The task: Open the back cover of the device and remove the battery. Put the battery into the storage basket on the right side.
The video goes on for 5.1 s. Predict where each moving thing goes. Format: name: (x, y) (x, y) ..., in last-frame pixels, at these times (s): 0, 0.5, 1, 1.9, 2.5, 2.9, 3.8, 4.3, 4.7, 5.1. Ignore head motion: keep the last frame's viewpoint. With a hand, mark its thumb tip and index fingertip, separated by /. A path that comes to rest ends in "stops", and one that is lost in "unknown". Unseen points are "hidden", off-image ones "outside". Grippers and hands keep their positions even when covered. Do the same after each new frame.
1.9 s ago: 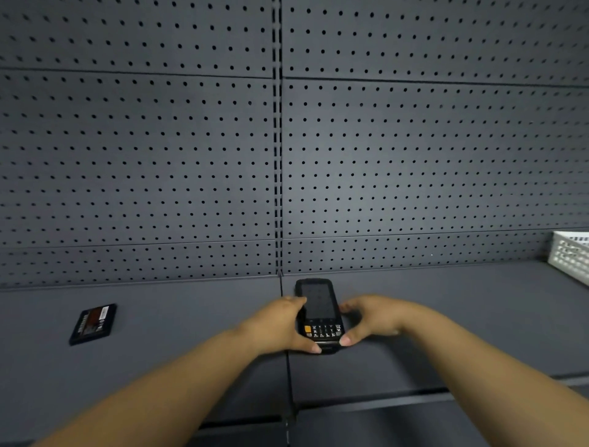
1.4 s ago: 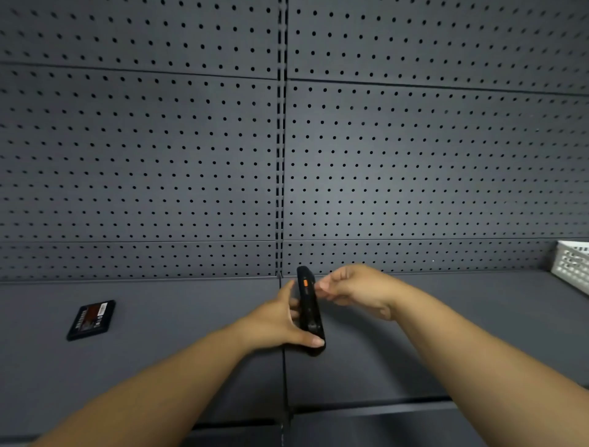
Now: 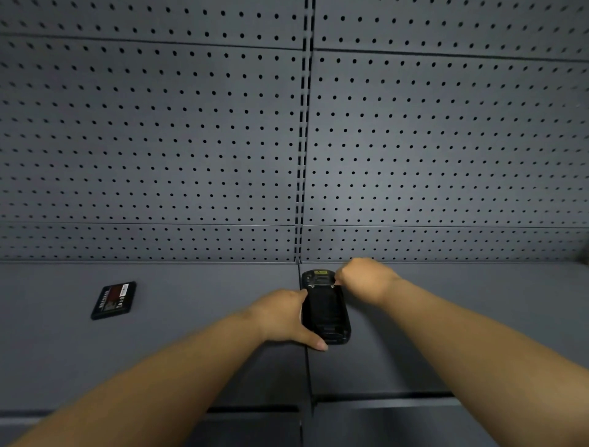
black back cover: (325, 308) (326, 308) (325, 307) (326, 307) (326, 307) (334, 289) (392, 320) stops
black battery with label: hidden hidden hidden hidden hidden hidden (325, 305) (324, 297) (326, 290) (355, 264)
left hand: (326, 344)/(319, 301) (313, 292)/(305, 290) (305, 280)/(301, 277) (309, 276)/(302, 279) (315, 338)/(307, 273) (315, 338)/(311, 273) (316, 338)/(308, 277) (316, 335)/(306, 277) (316, 338)/(309, 281) (321, 292)/(307, 279)
right hand: (346, 279)/(347, 286) (327, 300)/(333, 289) (328, 309)/(335, 282) (329, 310)/(335, 281) (320, 295)/(324, 283) (329, 265)/(332, 264) (323, 320)/(323, 291) (324, 294)/(326, 288) (305, 287)/(327, 285) (353, 247)/(374, 264)

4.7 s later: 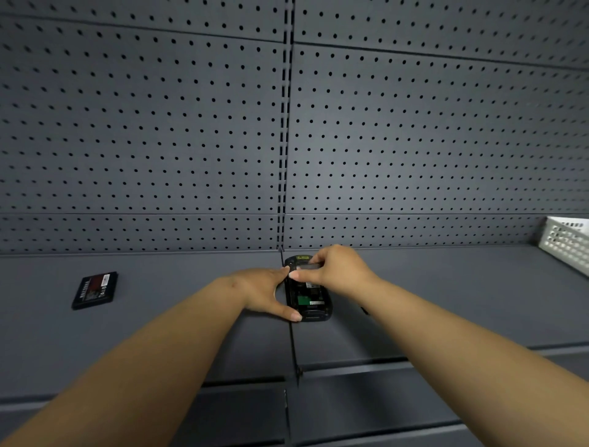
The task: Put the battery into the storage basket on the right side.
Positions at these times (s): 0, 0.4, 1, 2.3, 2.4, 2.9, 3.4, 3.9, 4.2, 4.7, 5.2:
black battery with label: (308, 272) (339, 247) (495, 243) outside outside outside outside outside outside outside outside
left hand: (300, 317)/(292, 266) (304, 274)/(291, 264) (420, 256)/(396, 255) (533, 268)/(503, 267) (553, 269)/(521, 268) outside/(557, 274) outside/(562, 273) outside outside outside/(582, 274) outside/(581, 267)
right hand: (289, 270)/(309, 268) (333, 231)/(352, 247) (459, 239)/(461, 232) (588, 259)/(578, 237) outside outside outside outside outside outside outside

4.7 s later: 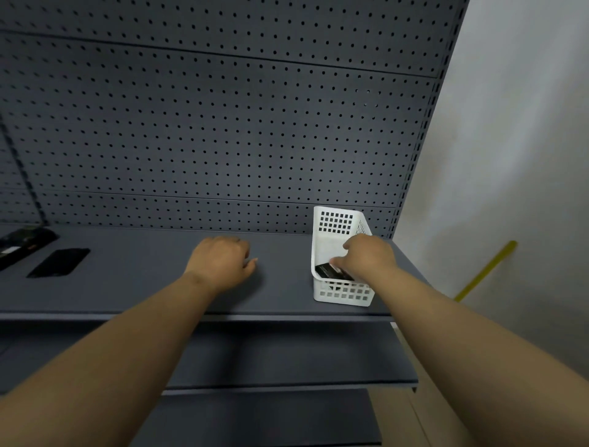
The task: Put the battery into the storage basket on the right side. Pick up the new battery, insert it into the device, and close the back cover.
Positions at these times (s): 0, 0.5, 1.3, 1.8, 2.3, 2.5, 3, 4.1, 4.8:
black battery with label: (332, 272) (312, 273) (271, 275) hidden hidden hidden hidden hidden hidden
left hand: (256, 252)/(243, 252) (234, 246)/(221, 243) (52, 237)/(53, 222) (27, 243)/(30, 228) outside outside outside outside outside
right hand: (330, 256)/(348, 252) (274, 236)/(290, 210) (97, 242)/(132, 222) (81, 241)/(114, 221) (14, 235)/(52, 213) outside/(6, 208) outside outside outside

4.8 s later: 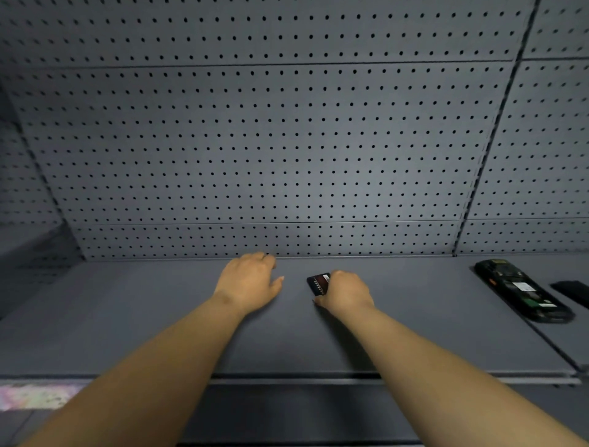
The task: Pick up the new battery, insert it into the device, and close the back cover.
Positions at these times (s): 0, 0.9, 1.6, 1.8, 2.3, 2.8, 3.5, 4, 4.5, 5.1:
black handheld scanner: (523, 290) (523, 290) (523, 290) (523, 290) (523, 290) (523, 290) (523, 290) (543, 290) (525, 291) (526, 291)
black back cover: (574, 292) (574, 292) (574, 292) (574, 292) (574, 292) (574, 292) (574, 292) (574, 292) (584, 302) outside
black battery with label: (321, 285) (461, 243) (565, 275) (551, 286) (533, 286) (522, 286) (525, 289) (543, 289) (525, 291) (526, 289)
left hand: (283, 272)/(274, 260) (455, 240)/(451, 232) (565, 263)/(551, 260) (563, 278)/(551, 279) (543, 298)/(523, 284) (532, 297)/(505, 279) (533, 299)/(517, 296) (539, 288)/(527, 302) (533, 300)/(508, 285) (532, 296)/(509, 285)
right hand: (317, 297)/(333, 283) (459, 265)/(477, 232) (585, 283)/(566, 263) (565, 289)/(549, 282) (549, 290)/(543, 289) (544, 298)/(526, 281) (548, 305)/(537, 296) (554, 276)/(548, 282) (575, 300)/(586, 289) (574, 289)/(576, 283)

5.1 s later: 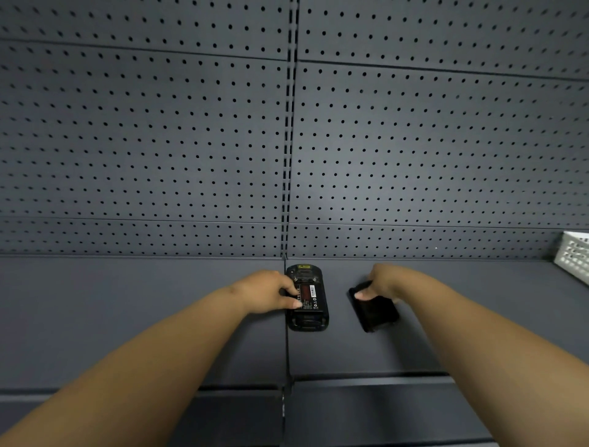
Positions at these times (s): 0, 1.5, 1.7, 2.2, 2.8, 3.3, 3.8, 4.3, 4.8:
black back cover: (374, 307) (306, 293) (306, 293) (305, 288) (307, 287) (307, 287) (306, 292) (307, 297) (306, 298)
left hand: (300, 303)/(297, 291) (296, 322)/(307, 286) (295, 322)/(307, 286) (295, 320)/(310, 280) (294, 320)/(309, 285) (295, 321)/(308, 284) (299, 327)/(307, 290) (294, 321)/(308, 293) (294, 322)/(308, 296)
right hand: (354, 296)/(371, 290) (313, 287)/(314, 274) (313, 289)/(313, 275) (315, 283)/(314, 265) (317, 281)/(316, 266) (315, 279)/(314, 265) (318, 285)/(318, 271) (314, 288)/(316, 266) (313, 288)/(317, 271)

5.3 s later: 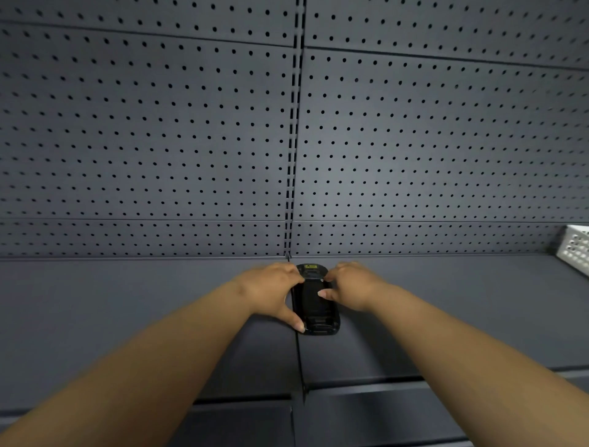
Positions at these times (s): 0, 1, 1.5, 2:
left hand: (304, 327)/(307, 277) (306, 328)/(303, 276) (304, 326)/(302, 275) (302, 327)/(292, 285)

